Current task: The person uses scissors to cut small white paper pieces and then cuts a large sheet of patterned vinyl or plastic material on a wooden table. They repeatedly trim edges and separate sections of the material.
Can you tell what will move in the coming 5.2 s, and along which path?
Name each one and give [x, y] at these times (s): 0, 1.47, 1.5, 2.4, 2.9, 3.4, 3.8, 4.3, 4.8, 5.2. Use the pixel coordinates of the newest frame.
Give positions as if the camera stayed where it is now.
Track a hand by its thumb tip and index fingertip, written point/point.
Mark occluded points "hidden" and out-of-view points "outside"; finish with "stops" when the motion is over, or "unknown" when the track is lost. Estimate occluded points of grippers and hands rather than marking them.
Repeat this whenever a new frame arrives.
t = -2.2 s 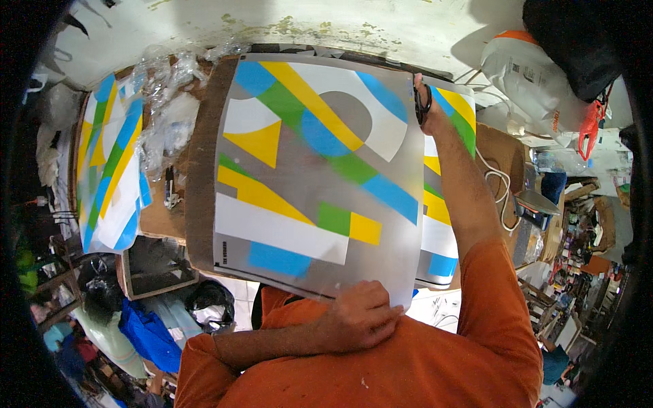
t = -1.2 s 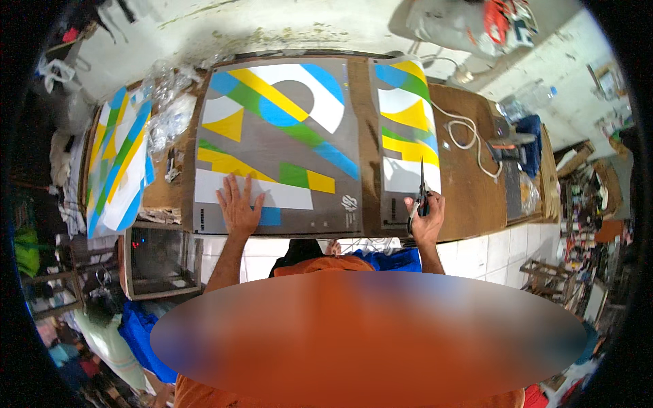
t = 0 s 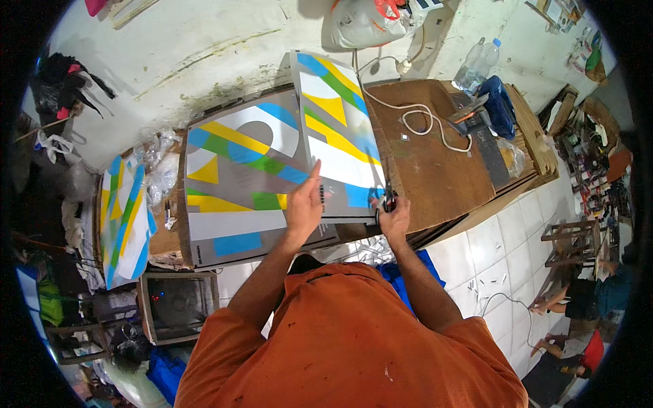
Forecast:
black-handled scissors: [389, 196] [362, 195] [359, 195] [435, 186] stops
roll of patterned plastic film: [339, 133] [328, 141] [327, 142] [366, 138] [366, 127] [343, 126] [335, 118] [345, 127] [344, 125] [362, 131]
patterned plastic sheet: hidden [276, 160] [271, 161] [301, 153] [296, 130] [282, 153] [280, 154] [277, 165] [268, 157] [267, 161]
left hand: [314, 184]/[314, 162] [218, 204]/[218, 187] [211, 207]/[211, 190] [243, 191]/[239, 180] [221, 115]/[219, 96] [223, 185]/[228, 176] [238, 212]/[228, 191] [229, 220]/[219, 211] [203, 192]/[203, 183] [188, 213]/[186, 202]
right hand: [372, 202]/[390, 207] [350, 204]/[376, 203] [345, 203]/[372, 203] [430, 194]/[446, 195] [380, 178]/[389, 176] [360, 175]/[366, 175] [362, 166]/[359, 165] [369, 159]/[358, 167] [368, 141]/[348, 144] [396, 161]/[378, 164]

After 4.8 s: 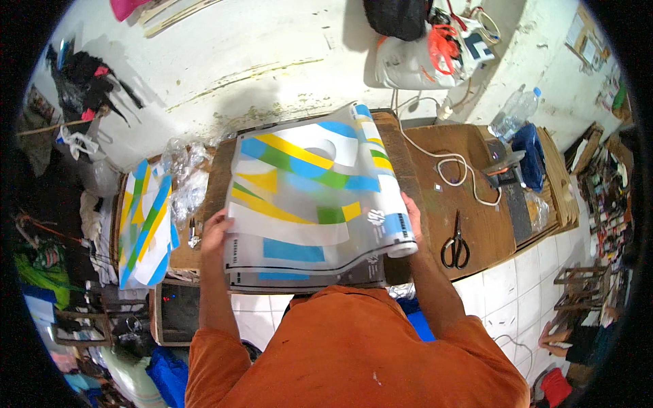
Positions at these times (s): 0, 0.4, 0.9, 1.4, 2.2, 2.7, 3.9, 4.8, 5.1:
black-handled scissors: [456, 243] [456, 243] [456, 243] [456, 243] [458, 290] [380, 315] [379, 297] [374, 279] [374, 270]
roll of patterned plastic film: [382, 173] [398, 182] [396, 186] [399, 192] [402, 197] stops
patterned plastic sheet: [301, 194] [300, 199] [294, 203] [306, 205] stops
left hand: [232, 221]/[233, 211] [215, 238]/[213, 226] [209, 244]/[206, 234] [291, 261]/[281, 240] [351, 275]/[353, 262] [353, 268]/[353, 255] [361, 269]/[368, 274] stops
right hand: [403, 193]/[383, 193] [428, 215]/[409, 214] [410, 224]/[432, 212] [431, 224]/[450, 221] [444, 291]/[447, 293] [385, 311]/[368, 323] [382, 291]/[372, 311] [383, 265]/[368, 286] [383, 253]/[366, 274]

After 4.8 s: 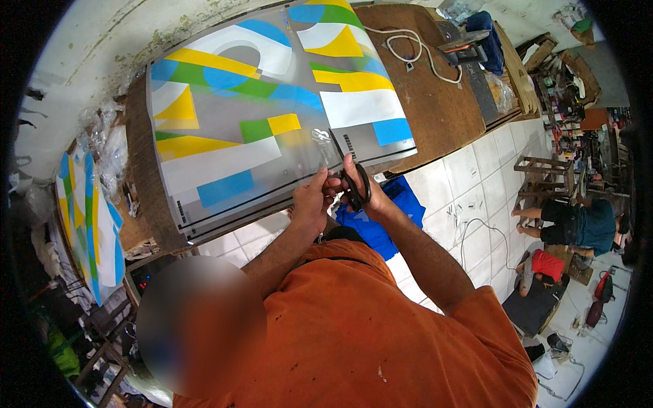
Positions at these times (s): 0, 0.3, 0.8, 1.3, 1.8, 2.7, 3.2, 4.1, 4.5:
black-handled scissors: [348, 175] [345, 164] [345, 151] [341, 125] [326, 84] [306, 45] [298, 31] [290, 6] [327, 58]
patterned plastic sheet: [239, 114] [239, 114] [240, 117] [240, 114] [239, 110] [231, 108] [226, 105] [223, 119] [230, 127]
left hand: [324, 169]/[331, 174] [324, 168]/[332, 172] [323, 167]/[330, 172] [322, 167]/[330, 174] [318, 167]/[329, 175] [324, 172]/[337, 183] [325, 172]/[343, 193] [328, 180]/[346, 202] [289, 201]/[291, 208]
right hand: [352, 156]/[339, 186] [349, 142]/[332, 173] [348, 124]/[329, 149] [338, 103]/[346, 137] [320, 63]/[314, 92] [304, 27]/[291, 54] [297, 15]/[297, 40] outside/[282, 10] [325, 55]/[325, 71]

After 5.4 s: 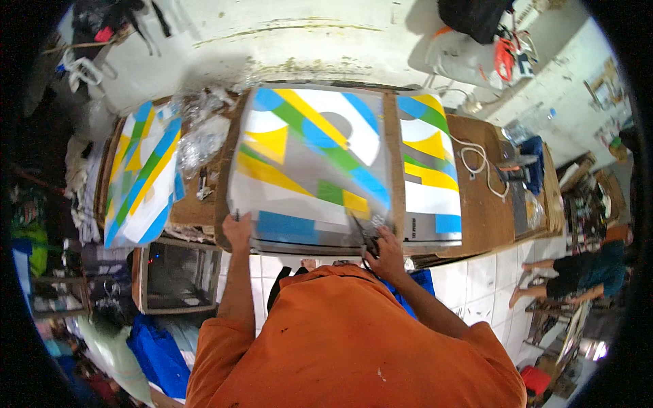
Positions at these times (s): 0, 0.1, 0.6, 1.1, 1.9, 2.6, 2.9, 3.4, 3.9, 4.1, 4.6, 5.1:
black-handled scissors: [366, 237] [358, 237] [455, 239] [471, 226] [482, 226] stops
roll of patterned plastic film: [430, 166] [430, 166] [431, 170] [435, 167] [431, 165] [404, 150] [431, 168] [432, 169] [426, 162] [431, 167] [429, 167] [460, 164]
patterned plastic sheet: [309, 168] [304, 166] [289, 159] stops
left hand: [248, 213]/[235, 217] [243, 214]/[230, 216] [263, 209]/[236, 189] [423, 210]/[404, 191] [415, 200]/[411, 179] [384, 182]/[382, 163] [404, 202]/[405, 185] [340, 184]/[343, 168] [348, 181]/[334, 171] [342, 197]/[327, 177] [327, 201]/[312, 192] [336, 189]/[325, 182]
right hand: [367, 251]/[377, 244] [360, 251]/[370, 243] [443, 245]/[453, 246] [466, 233]/[465, 238] [458, 221]/[460, 218] [402, 203]/[420, 197] [443, 217]/[460, 211] [412, 210]/[433, 207] [414, 205]/[429, 208] [427, 207]/[449, 205] [427, 207]/[443, 203] [453, 210]/[472, 207]

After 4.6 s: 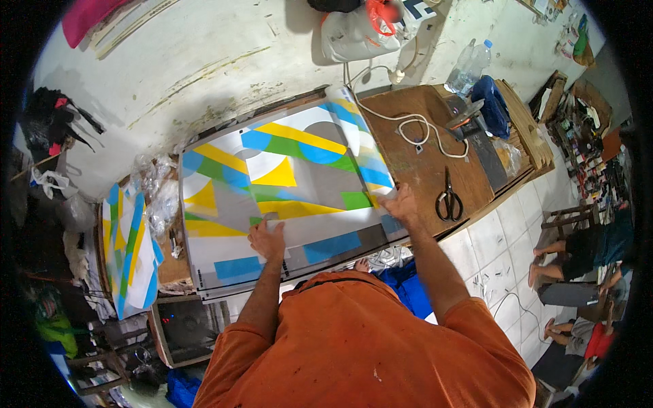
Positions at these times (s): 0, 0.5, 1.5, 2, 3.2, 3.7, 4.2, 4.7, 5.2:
black-handled scissors: [448, 197] [448, 197] [448, 195] [461, 213] [415, 261] [411, 250] [410, 236] [406, 229] [404, 229]
roll of patterned plastic film: [367, 158] [402, 142] [392, 158] stops
patterned plastic sheet: [308, 189] [330, 178] [306, 189] [311, 192] [318, 193] stops
left hand: [280, 226]/[264, 222] [284, 212]/[274, 208] [244, 247]/[244, 245] [299, 265]/[310, 256] [382, 237]/[387, 238] [384, 236]/[386, 238] [382, 235]/[387, 237] stops
right hand: [379, 198]/[398, 187] [410, 191]/[431, 180] [448, 211]/[458, 204] [454, 222]/[454, 220] [419, 261]/[408, 278] [415, 241]/[402, 264] [414, 222]/[405, 246] [414, 210]/[385, 238] [406, 208]/[384, 231]

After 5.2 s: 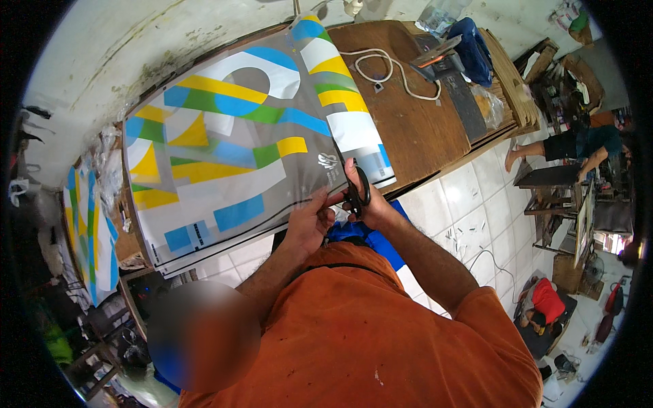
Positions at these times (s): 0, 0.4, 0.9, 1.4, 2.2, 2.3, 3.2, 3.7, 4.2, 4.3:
black-handled scissors: [352, 184] [351, 176] [349, 157] [329, 109] [309, 60] [308, 57] [302, 42] [342, 124] [306, 176] [287, 185]
patterned plastic sheet: [248, 143] [247, 143] [246, 143] [241, 140] [233, 136] [233, 135] [231, 139] [235, 150] [197, 178] [181, 181]
left hand: [323, 189]/[332, 191] [324, 189]/[335, 189] [321, 187]/[336, 193] [318, 189]/[330, 194] [318, 191]/[340, 193] [319, 191]/[340, 193] [309, 196]/[327, 191] [239, 215]/[260, 201] [139, 222]/[131, 215] [135, 235]/[128, 228]
right hand: [355, 158]/[331, 185] [351, 150]/[332, 174] [344, 127]/[340, 158] [322, 83]/[318, 112] [300, 39]/[294, 63] [300, 36]/[294, 61] [293, 37]/[298, 49] [332, 151]/[325, 137] [292, 195]/[296, 180] [274, 201]/[278, 187]

